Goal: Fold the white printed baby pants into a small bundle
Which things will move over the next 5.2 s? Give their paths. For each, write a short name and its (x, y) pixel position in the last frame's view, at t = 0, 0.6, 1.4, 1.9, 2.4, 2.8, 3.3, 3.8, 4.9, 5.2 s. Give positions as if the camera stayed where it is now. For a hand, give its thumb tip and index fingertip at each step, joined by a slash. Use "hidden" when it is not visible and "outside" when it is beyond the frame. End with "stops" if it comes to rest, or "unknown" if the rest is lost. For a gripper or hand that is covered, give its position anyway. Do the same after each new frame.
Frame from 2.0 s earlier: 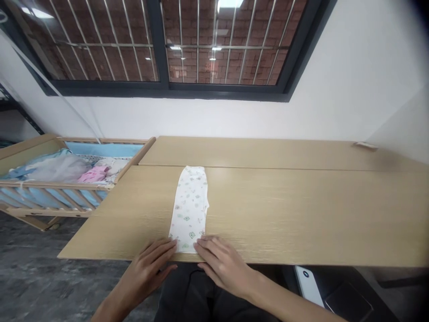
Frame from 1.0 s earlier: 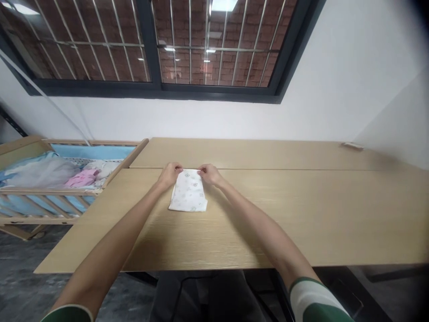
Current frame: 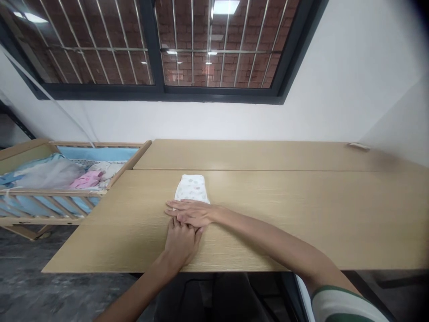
white printed baby pants: (192, 194) (191, 198) (191, 194) (195, 198) (195, 194) (196, 194) (194, 194) (195, 194) (198, 181) (204, 192)
left hand: (200, 227)/(193, 220) (197, 226)/(191, 211) (172, 214)/(180, 212) (179, 198)/(180, 200) (181, 184)/(183, 185) (185, 184)/(183, 177) (196, 198)/(190, 184) (190, 197)/(185, 183) (188, 188)/(185, 178) (198, 198)/(198, 191)
right hand: (176, 219)/(164, 212) (183, 184)/(178, 176) (205, 213)/(198, 212) (211, 198)/(209, 202) (207, 182)/(208, 182) (205, 182)/(205, 174) (192, 203)/(194, 184) (199, 195)/(204, 181) (206, 174)/(209, 163) (201, 177)/(205, 170)

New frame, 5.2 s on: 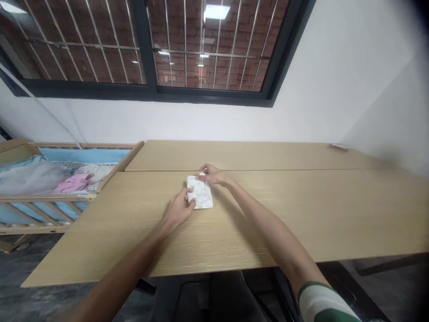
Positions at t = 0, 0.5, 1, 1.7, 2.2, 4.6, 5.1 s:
white printed baby pants: hidden hidden hidden hidden hidden outside (45, 304)
left hand: (193, 199)/(193, 192) (195, 201)/(194, 199) (216, 225)/(212, 219) (213, 225)/(207, 214) (189, 194)/(189, 195) unknown
right hand: (196, 178)/(200, 170) (195, 183)/(197, 177) (189, 212)/(177, 202) (188, 185)/(183, 177) (195, 168)/(195, 165) outside (91, 258)/(87, 251)

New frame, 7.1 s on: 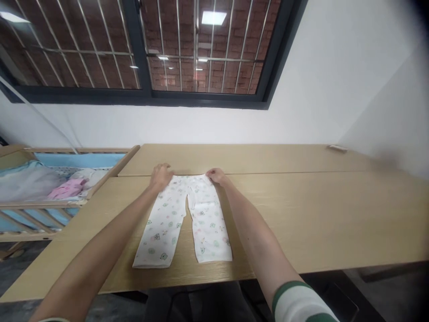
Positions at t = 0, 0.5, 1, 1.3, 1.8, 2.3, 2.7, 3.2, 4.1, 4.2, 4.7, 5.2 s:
white printed baby pants: (186, 215) (184, 214) (184, 214) (184, 214) (167, 217) (164, 222) (162, 221) (165, 211) (164, 219) (166, 219) (170, 218) (174, 232)
left hand: (175, 171)/(173, 169) (245, 263)/(225, 260) (230, 256)/(224, 262) (225, 246)/(220, 263) (155, 249)/(144, 276) (135, 258)/(129, 277) (142, 259)/(140, 260) (168, 284)/(169, 271) (163, 280)/(172, 254) (165, 280)/(174, 253) (154, 265)/(165, 253) (145, 300)/(163, 286)
right hand: (207, 174)/(207, 175) (204, 175)/(206, 175) (205, 175)/(207, 175) (205, 173)/(207, 170) (177, 166)/(179, 160) (165, 174)/(166, 169) (150, 175)/(154, 171) (141, 270)/(124, 262) (169, 180)/(166, 173) (170, 179)/(167, 172) (174, 193)/(169, 186) (189, 295)/(172, 281)

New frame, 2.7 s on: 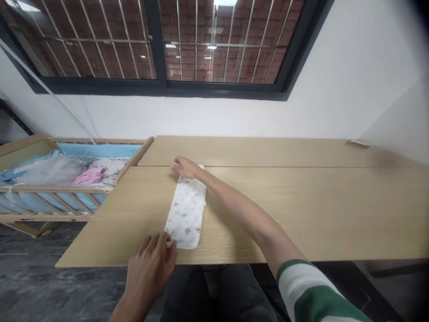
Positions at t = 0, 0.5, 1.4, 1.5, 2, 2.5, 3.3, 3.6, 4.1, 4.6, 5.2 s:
white printed baby pants: (186, 209) (189, 200) (187, 208) (188, 208) (195, 207) (200, 220) (200, 190) (199, 191) (202, 190) (201, 191) (200, 195)
left hand: (174, 241)/(170, 243) (198, 265)/(196, 254) (194, 261)/(201, 239) (195, 261)/(203, 238) (186, 248)/(195, 238) (180, 276)/(195, 266) (190, 166)/(191, 170) (189, 171)/(190, 174) (206, 195)/(198, 193) (210, 226)/(202, 216) (211, 227)/(205, 210)
right hand: (172, 166)/(174, 163) (173, 251)/(158, 243) (187, 172)/(184, 165) (188, 171)/(184, 164) (196, 184)/(191, 177) (220, 275)/(204, 262) (210, 167)/(207, 173) (207, 171)/(205, 176) (203, 167)/(201, 161) (185, 213)/(174, 206) (194, 181)/(188, 173)

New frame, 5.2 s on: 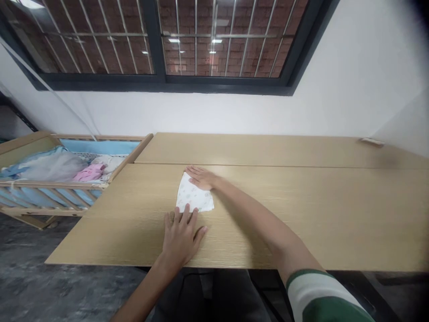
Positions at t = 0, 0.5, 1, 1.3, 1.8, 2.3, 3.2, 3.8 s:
left hand: (203, 228)/(199, 209) (184, 215)/(188, 210) (182, 214)/(184, 216) (183, 210)/(183, 204) (186, 183)/(184, 184) (190, 182)/(183, 171) (200, 194)/(193, 180) (203, 204)/(199, 187)
right hand: (189, 180)/(184, 171) (202, 183)/(197, 179) (209, 226)/(204, 215) (212, 206)/(207, 203) (208, 182)/(213, 177) (205, 182)/(210, 166) (204, 192)/(206, 179) (206, 202)/(202, 184)

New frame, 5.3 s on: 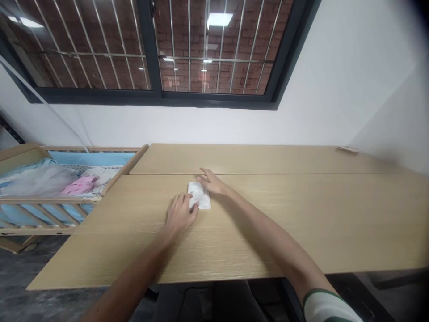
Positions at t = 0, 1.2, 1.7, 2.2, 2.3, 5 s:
left hand: (196, 203)/(194, 198) (207, 219)/(205, 204) (195, 202)/(195, 197) (191, 199)/(186, 202) (192, 199)/(188, 203) unknown
right hand: (198, 178)/(198, 168) (197, 190)/(190, 181) (203, 176)/(201, 169) (198, 188)/(198, 184) (199, 188)/(199, 184) (222, 190)/(216, 184)

